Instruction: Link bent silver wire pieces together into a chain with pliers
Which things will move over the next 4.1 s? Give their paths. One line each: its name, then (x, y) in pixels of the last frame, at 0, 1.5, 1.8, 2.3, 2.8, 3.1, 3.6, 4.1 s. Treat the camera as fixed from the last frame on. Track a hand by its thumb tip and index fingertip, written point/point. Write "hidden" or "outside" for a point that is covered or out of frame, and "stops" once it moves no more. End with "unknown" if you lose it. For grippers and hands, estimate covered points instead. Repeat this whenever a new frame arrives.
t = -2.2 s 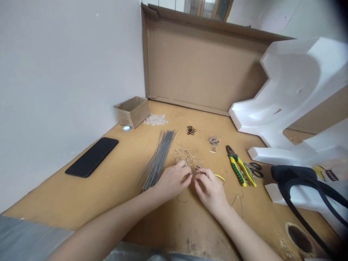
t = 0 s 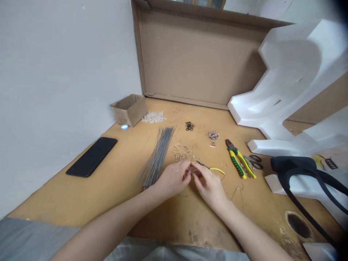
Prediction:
linked silver wire chain: (192, 163) (193, 164) (193, 163) (193, 162) (192, 163) (191, 162) (192, 169) (188, 176)
left hand: (187, 172)/(191, 170) (188, 167)/(193, 163) (190, 167)/(194, 163) (193, 168)/(193, 162) (195, 170)/(194, 161) (193, 167)/(193, 159) (184, 163)/(184, 159) (182, 171)/(183, 168)
right hand: (196, 175)/(191, 164) (201, 176)/(195, 163) (200, 174)/(193, 168) (200, 174)/(193, 165) (199, 175)/(192, 171) (202, 179)/(193, 171) (204, 169)/(201, 159) (201, 177)/(207, 158)

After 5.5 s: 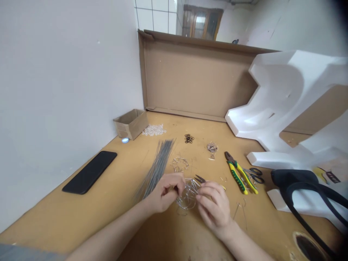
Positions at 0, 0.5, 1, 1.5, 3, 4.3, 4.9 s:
linked silver wire chain: (188, 194) (189, 190) (186, 187) (188, 189) (193, 182) stops
left hand: (180, 190)/(178, 201) (178, 200)/(178, 209) (181, 183)/(184, 185) (185, 184)/(187, 183) (187, 175)/(185, 175) (192, 180)/(189, 181) (193, 181)/(190, 182)
right hand: (201, 200)/(194, 197) (202, 199)/(193, 199) (190, 201)/(190, 183) (192, 200)/(190, 182) (206, 182)/(202, 177) (202, 179)/(196, 179) (203, 185)/(197, 178)

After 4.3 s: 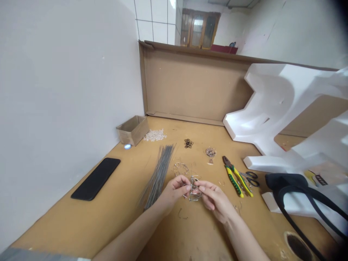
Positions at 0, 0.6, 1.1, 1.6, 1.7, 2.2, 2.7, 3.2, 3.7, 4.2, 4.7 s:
left hand: (191, 186)/(189, 187) (192, 188)/(190, 188) (192, 188)/(189, 188) (192, 189)/(190, 189) (192, 189)/(189, 190) (192, 188)/(190, 189) (192, 187)/(190, 189) (191, 186)/(191, 185) (194, 196)/(194, 198) (194, 197)/(192, 202) (193, 197)/(190, 201)
right hand: (201, 185)/(195, 185) (201, 191)/(196, 185) (202, 190)/(198, 182) (202, 194)/(197, 182) (203, 195)/(198, 181) (202, 192)/(199, 180) (204, 188)/(203, 181) (204, 183)/(205, 181) (203, 183)/(203, 181) (201, 185)/(201, 184) (201, 185)/(200, 185)

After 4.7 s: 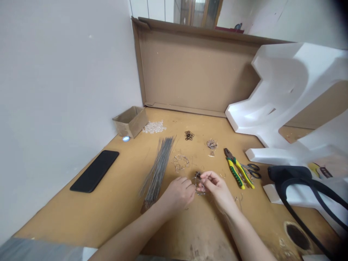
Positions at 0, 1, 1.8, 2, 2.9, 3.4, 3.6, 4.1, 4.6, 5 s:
left hand: (194, 189)/(191, 194) (193, 187)/(192, 191) (196, 191)/(198, 188) (196, 192)/(197, 192) (199, 197)/(199, 200) (194, 196)/(200, 199) (193, 196)/(199, 199) (202, 199)/(200, 201) (195, 190)/(198, 195) (195, 189)/(200, 193)
right hand: (202, 178)/(202, 178) (198, 188)/(196, 180) (200, 182)/(199, 178) (205, 176)/(200, 179) (208, 177)/(206, 176) (207, 178)/(207, 177) (208, 178)/(209, 177) (207, 177)/(208, 178) stops

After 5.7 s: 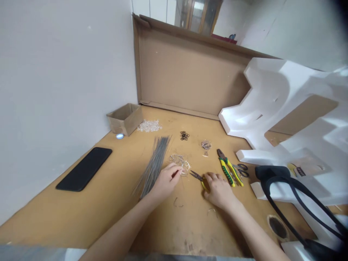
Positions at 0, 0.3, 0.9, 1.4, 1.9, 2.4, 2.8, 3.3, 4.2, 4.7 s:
linked silver wire chain: (183, 167) (183, 167) (180, 161) (178, 160) (178, 160) (178, 159) (178, 160) (178, 160) (180, 161) (187, 165)
small yellow-handled pliers: (203, 181) (202, 178) (191, 178) (187, 177) (186, 178) (186, 178) (186, 179) (186, 179) (187, 180) (199, 179)
left hand: (181, 170)/(185, 174) (182, 170)/(185, 174) (177, 168)/(183, 169) (176, 166)/(181, 167) (176, 167)/(181, 165) (176, 167)/(182, 164) (176, 167)/(182, 164) (176, 168)/(182, 164) (178, 168)/(182, 165) (185, 172)/(185, 171)
right hand: (209, 189)/(205, 176) (210, 185)/(207, 178) (193, 181)/(191, 187) (190, 183)/(186, 183) (189, 182)/(183, 181) (189, 183)/(185, 183) (189, 184)/(186, 183) (188, 184)/(186, 183) (191, 184)/(188, 184) (201, 183)/(201, 176)

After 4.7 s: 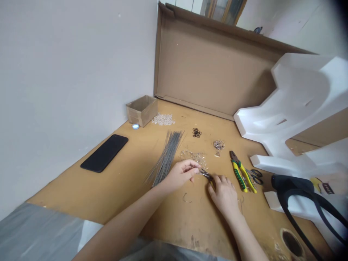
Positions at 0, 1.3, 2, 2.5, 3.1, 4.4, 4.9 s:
left hand: (199, 170)/(199, 169) (192, 164)/(193, 158) (197, 169)/(198, 155) (193, 168)/(195, 159) (193, 174)/(197, 171) (195, 180)/(200, 157) (202, 177)/(202, 163)
right hand: (212, 183)/(212, 177) (214, 164)/(214, 160) (216, 165)/(216, 161) (215, 168)/(216, 163) (207, 174)/(203, 169) (209, 179)/(205, 175) (213, 174)/(213, 172)

